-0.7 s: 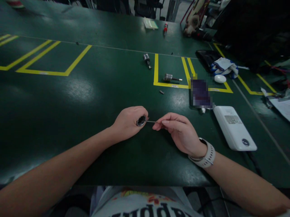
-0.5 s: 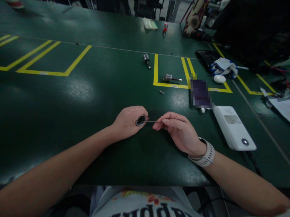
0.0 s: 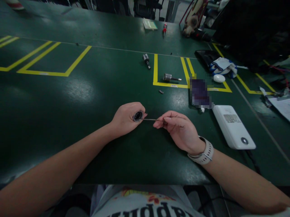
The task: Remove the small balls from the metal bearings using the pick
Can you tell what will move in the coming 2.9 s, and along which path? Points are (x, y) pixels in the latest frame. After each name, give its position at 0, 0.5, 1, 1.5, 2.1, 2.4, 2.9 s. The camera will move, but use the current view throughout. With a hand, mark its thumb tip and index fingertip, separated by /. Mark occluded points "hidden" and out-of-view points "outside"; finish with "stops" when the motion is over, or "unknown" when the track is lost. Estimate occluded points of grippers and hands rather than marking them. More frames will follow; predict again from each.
left hand: (146, 115)/(142, 118) (144, 112)/(142, 113) (145, 113)/(139, 116) (139, 113)/(139, 115) stops
right hand: (164, 119)/(161, 120) (155, 124)/(151, 122) (158, 120)/(154, 119) (158, 121)/(156, 122) (154, 125)/(150, 125) (157, 124)/(153, 124) (155, 125)/(151, 126)

